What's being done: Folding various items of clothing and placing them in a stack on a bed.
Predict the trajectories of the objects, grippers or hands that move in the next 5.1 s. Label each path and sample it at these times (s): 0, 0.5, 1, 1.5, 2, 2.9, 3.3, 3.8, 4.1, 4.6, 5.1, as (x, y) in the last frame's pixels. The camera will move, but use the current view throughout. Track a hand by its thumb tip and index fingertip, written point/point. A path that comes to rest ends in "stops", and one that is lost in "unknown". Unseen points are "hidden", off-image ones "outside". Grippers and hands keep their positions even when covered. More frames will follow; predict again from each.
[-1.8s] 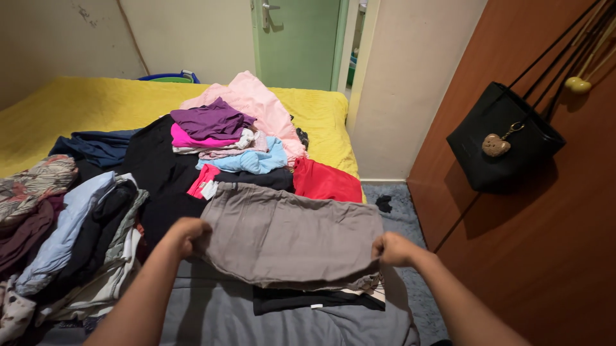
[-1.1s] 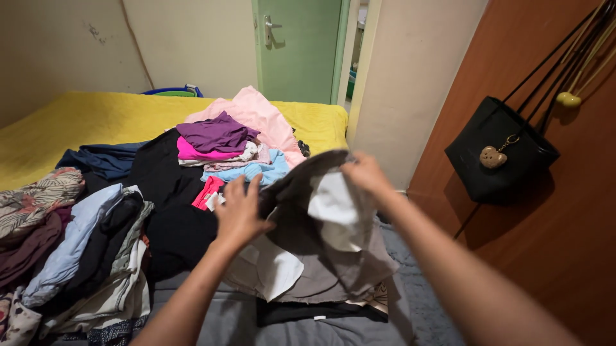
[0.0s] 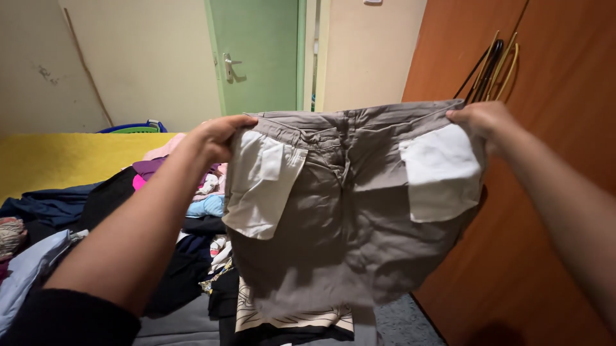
grey shorts with white pockets: (348, 202) (351, 199) (297, 241) (300, 262) (321, 259) (329, 266) (318, 250) (295, 271) (294, 260) (298, 260) (301, 278)
left hand: (259, 121)/(262, 127) (340, 92)/(355, 98) (234, 200)/(243, 194) (266, 235)/(265, 226) (344, 261)/(326, 247) (305, 272)/(283, 261) (287, 256)/(292, 243) (270, 273)/(275, 253) (279, 234)/(305, 228) (271, 217)/(273, 196) (299, 266)/(288, 240)
right hand: (448, 112)/(452, 119) (356, 110)/(355, 110) (237, 216)/(238, 208) (306, 251)/(291, 253) (346, 266)/(325, 256) (361, 293)/(363, 292) (360, 270)/(364, 258) (327, 282)/(349, 258) (304, 240)/(312, 197) (300, 235)/(296, 232) (321, 292)/(312, 295)

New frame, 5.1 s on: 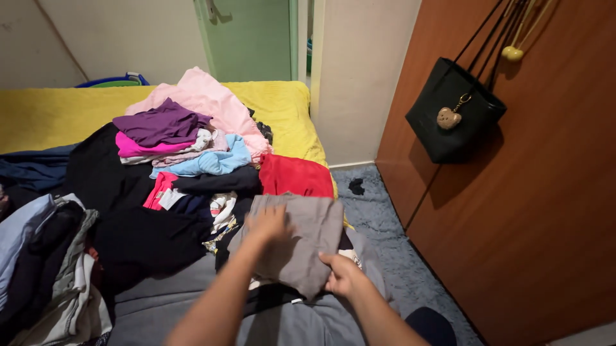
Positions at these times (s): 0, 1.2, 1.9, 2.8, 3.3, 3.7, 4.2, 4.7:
grey shorts with white pockets: (296, 240) (289, 250) (271, 300) stops
light blue polka-dot shorts: (21, 235) (21, 235) (21, 235) outside outside outside (142, 242) (233, 242)
left hand: (295, 227)/(283, 201) (266, 245)/(236, 227) (274, 247)/(258, 227) (17, 276)/outside outside/(3, 187) (86, 90)/(98, 103) (115, 108)/(132, 118) (156, 199)/(163, 204)
right hand: (319, 251)/(310, 254) (331, 250)/(342, 236) (292, 268)/(306, 238) (222, 244)/(211, 209) (211, 226)/(220, 209) (218, 217)/(219, 200) (309, 228)/(300, 218) (349, 190)/(348, 179)

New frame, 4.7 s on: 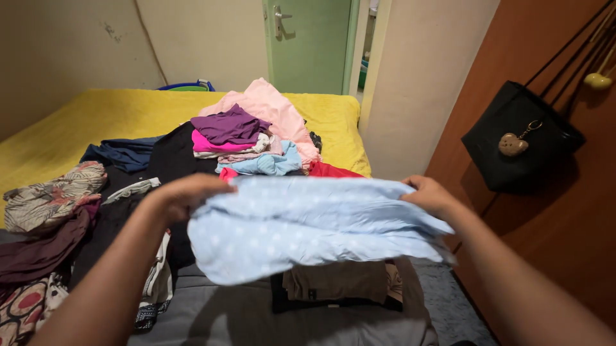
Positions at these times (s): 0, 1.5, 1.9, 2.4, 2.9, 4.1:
light blue polka-dot shorts: (313, 226) (333, 241) (344, 245) (343, 243) (322, 229) (322, 234)
left hand: (230, 187)/(233, 192) (327, 196)/(329, 202) (305, 223)/(294, 213) (322, 236)/(308, 227) (322, 197)/(335, 175) (284, 224)/(283, 208)
right hand: (400, 202)/(399, 192) (368, 221)/(339, 221) (373, 241)/(368, 233) (371, 235)/(391, 219) (336, 219)/(335, 196) (325, 251)/(317, 261)

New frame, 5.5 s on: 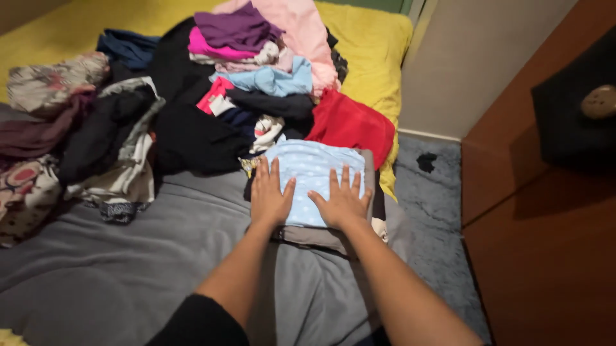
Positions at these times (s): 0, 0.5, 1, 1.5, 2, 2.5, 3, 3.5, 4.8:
black shorts: (108, 130) (108, 130) (112, 131) (191, 164) (264, 191) (275, 181) (303, 194) (292, 193) (283, 208)
left hand: (293, 180)/(273, 157) (211, 162)/(186, 138) (109, 178)/(94, 151) (219, 132)/(215, 132) (243, 182)/(233, 178) (248, 181)/(256, 171) (280, 200)/(276, 189) (270, 190)/(263, 174) (299, 178)/(287, 166)
right hand: (307, 194)/(333, 168) (298, 183)/(315, 156) (212, 157)/(215, 123) (242, 127)/(226, 136) (298, 191)/(297, 186) (339, 176)/(339, 167) (363, 189)/(368, 181) (366, 183)/(382, 169) (313, 206)/(344, 180)

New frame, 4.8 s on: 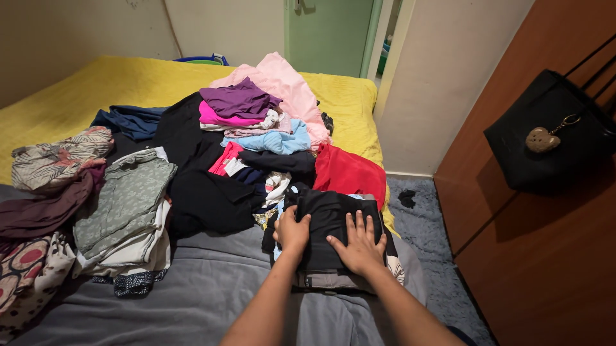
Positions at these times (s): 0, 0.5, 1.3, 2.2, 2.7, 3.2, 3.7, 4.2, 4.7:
green floral shorts bundled with white garment: (123, 204) (123, 204) (123, 202) (168, 191) (307, 239) (256, 262) (269, 244) (320, 233) (318, 231)
left hand: (308, 216)/(296, 207) (282, 208)/(285, 208) (133, 226)/(114, 209) (182, 147)/(164, 158) (303, 202)/(286, 186) (224, 243)/(234, 242) (239, 217)/(244, 210) (292, 215)/(286, 203) (327, 239)/(303, 190)
right hand: (328, 239)/(351, 212) (330, 241)/(353, 214) (332, 241)/(353, 216) (275, 203)/(276, 192) (341, 250)/(319, 246) (324, 201)/(262, 213) (321, 221)/(313, 215) (363, 220)/(362, 220) (360, 217)/(360, 223)

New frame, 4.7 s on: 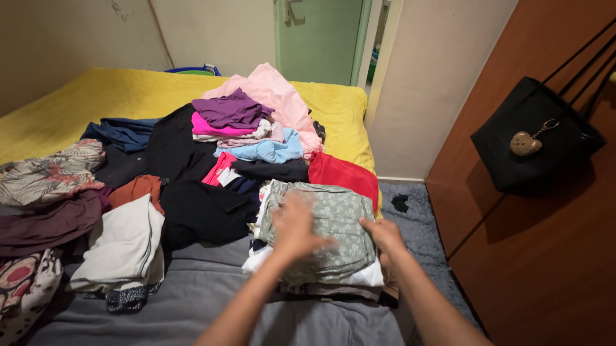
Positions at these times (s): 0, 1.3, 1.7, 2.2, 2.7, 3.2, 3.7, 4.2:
black shorts: hidden (344, 193) (413, 169) (435, 181) (357, 170) (180, 293) (171, 311) (162, 314)
green floral shorts bundled with white garment: (322, 234) (236, 197) (315, 227) (330, 229) (318, 240) stops
off-white shorts bundled with navy patterned garment: (122, 248) (122, 248) (122, 248) (122, 248) (122, 248) (122, 248) (122, 248) (81, 251)
left hand: (330, 242)/(305, 194) (216, 198)/(225, 187) (331, 242)/(332, 218) (371, 247)/(358, 219) (281, 194)/(309, 198) (171, 266)/(187, 260) (117, 268)/(137, 271) (114, 241)/(128, 239)
right hand: (360, 220)/(361, 226) (378, 172)/(368, 168) (433, 157)/(421, 150) (457, 168)/(447, 161) (403, 149)/(385, 142) (256, 215)/(252, 214) (279, 240)/(282, 235) (282, 247)/(284, 244)

